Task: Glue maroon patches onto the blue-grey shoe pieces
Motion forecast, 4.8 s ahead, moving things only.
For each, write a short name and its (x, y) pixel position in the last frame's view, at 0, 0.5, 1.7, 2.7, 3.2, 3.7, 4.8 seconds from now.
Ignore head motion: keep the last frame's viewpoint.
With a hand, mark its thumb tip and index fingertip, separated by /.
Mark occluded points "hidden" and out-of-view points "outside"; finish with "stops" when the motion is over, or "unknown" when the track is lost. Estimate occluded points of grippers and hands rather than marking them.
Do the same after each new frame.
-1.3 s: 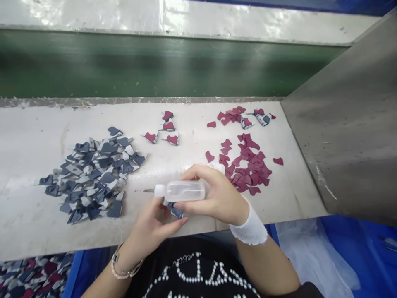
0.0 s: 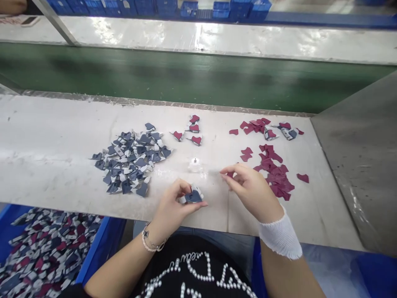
blue-grey shoe piece: (194, 196) (206, 195) (210, 201) (208, 200) (214, 213) (213, 207) (210, 204)
maroon patch: (228, 175) (223, 202) (217, 204) (211, 201) (211, 207) (211, 212) (211, 209)
left hand: (205, 204)/(189, 195) (209, 202)/(202, 192) (212, 214)/(207, 204) (209, 210)/(202, 202) (206, 216)/(206, 212) (210, 219)/(205, 208) (210, 212)/(208, 202)
right hand: (224, 175)/(221, 173) (221, 201)/(219, 199) (217, 196)/(213, 198) (218, 204)/(209, 196) (213, 216)/(209, 217) (213, 214)/(210, 213) (212, 210)/(217, 219)

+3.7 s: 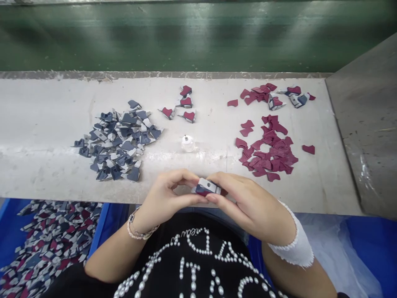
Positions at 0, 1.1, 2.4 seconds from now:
clear plastic glue bottle: (188, 143) (188, 143) (268, 171)
blue-grey shoe piece: (207, 187) (204, 183) (177, 127)
maroon patch: (204, 193) (206, 189) (177, 123)
left hand: (206, 199)/(199, 189) (206, 191)/(203, 182) (195, 169)/(194, 165)
right hand: (207, 195)/(205, 193) (208, 189)/(214, 197) (257, 181)/(251, 160)

